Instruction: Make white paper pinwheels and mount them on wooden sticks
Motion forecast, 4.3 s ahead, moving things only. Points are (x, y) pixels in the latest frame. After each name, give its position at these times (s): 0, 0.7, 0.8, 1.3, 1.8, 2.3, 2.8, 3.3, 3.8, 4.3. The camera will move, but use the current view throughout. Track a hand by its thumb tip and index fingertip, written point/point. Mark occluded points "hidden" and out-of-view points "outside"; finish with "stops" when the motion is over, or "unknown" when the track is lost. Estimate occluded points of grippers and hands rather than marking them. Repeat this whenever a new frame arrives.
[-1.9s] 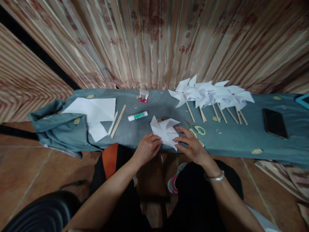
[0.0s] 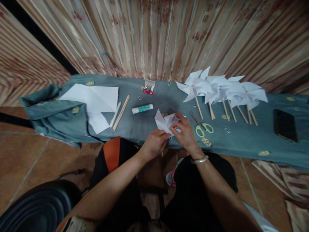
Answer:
right hand: (170, 127)/(170, 129) (171, 129)/(171, 128) (171, 129)/(170, 128) (171, 129)/(169, 129) (170, 129)/(168, 127) (175, 134)/(167, 129) (174, 135)/(166, 128) (173, 133)/(165, 128) (180, 134)/(170, 125) (176, 133)/(167, 127)

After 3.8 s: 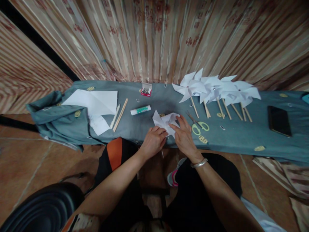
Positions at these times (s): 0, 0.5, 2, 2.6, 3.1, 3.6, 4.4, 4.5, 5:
left hand: (166, 137)/(169, 135) (166, 138)/(168, 136) (162, 131)/(164, 130) (163, 132)/(166, 127) (163, 132)/(166, 131) (163, 132)/(166, 131) (163, 132)/(166, 131) (162, 130)/(164, 129) (148, 122)/(147, 118)
right hand: (178, 133)/(168, 124) (174, 132)/(165, 126) (176, 124)/(177, 116) (169, 126)/(168, 126) (169, 126)/(168, 124) (169, 127)/(167, 125) (168, 131)/(164, 125) (167, 133)/(164, 125) (169, 128)/(164, 126)

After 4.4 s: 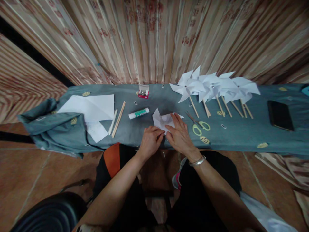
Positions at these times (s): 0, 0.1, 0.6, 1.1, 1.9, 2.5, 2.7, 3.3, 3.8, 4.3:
white paper pinwheel: (165, 124) (165, 124) (163, 123) (165, 123) (159, 121) (157, 121) (158, 119) (145, 105) (129, 97) (107, 98)
left hand: (163, 135)/(167, 133) (162, 133)/(165, 131) (147, 126)/(146, 122) (151, 117)/(164, 124) (162, 126)/(160, 122) (161, 125)/(159, 123) (161, 123)/(160, 121) (148, 109)/(145, 107) (132, 102)/(127, 98) (110, 100)/(106, 99)
right hand: (169, 133)/(164, 128) (168, 136)/(164, 128) (169, 130)/(164, 129) (172, 130)/(165, 129) (157, 139)/(159, 124) (160, 136)/(159, 124) (159, 135)/(159, 123) (171, 118)/(168, 110) (167, 124)/(163, 126) (147, 95)/(145, 97)

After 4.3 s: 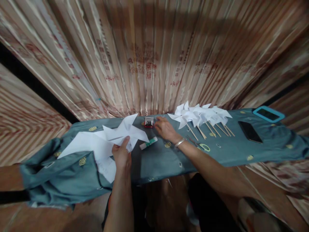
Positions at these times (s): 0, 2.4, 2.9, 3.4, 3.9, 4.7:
white paper pinwheel: (127, 134) (145, 135) (146, 131) (154, 133) (156, 134) (158, 134)
left hand: (130, 136)/(126, 135) (146, 136)/(143, 134) (148, 134)/(144, 132) (157, 135)/(153, 133) (158, 136)/(154, 135) (160, 138)/(157, 135)
right hand: (156, 126)/(154, 127) (150, 123)/(148, 121) (170, 146)/(170, 147) (179, 143)/(175, 141) (172, 147)/(170, 149) (175, 149)/(174, 150)

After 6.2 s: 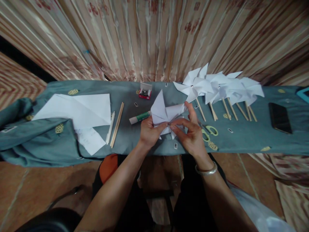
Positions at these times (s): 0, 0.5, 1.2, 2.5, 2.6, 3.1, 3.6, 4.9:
right hand: (171, 126)/(171, 127) (171, 126)/(171, 127) (172, 126)/(172, 128) (171, 125)/(172, 127) (172, 125)/(172, 127) (169, 124)/(184, 108) (174, 124)/(173, 121) (172, 126)/(171, 125)

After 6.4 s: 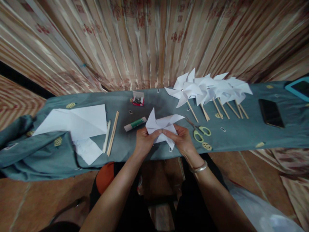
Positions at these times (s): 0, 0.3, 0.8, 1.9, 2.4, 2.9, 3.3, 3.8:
left hand: (162, 130)/(160, 128) (162, 130)/(160, 128) (163, 131)/(160, 128) (163, 132)/(161, 130) (164, 132)/(161, 130) (164, 133)/(162, 130) (164, 132)/(163, 131) (161, 133)/(162, 136)
right hand: (163, 132)/(162, 129) (162, 131)/(162, 129) (162, 132)/(163, 132) (163, 131)/(163, 131) (163, 131)/(163, 130) (163, 131)/(164, 131) (166, 131)/(167, 130) (170, 131)/(171, 129)

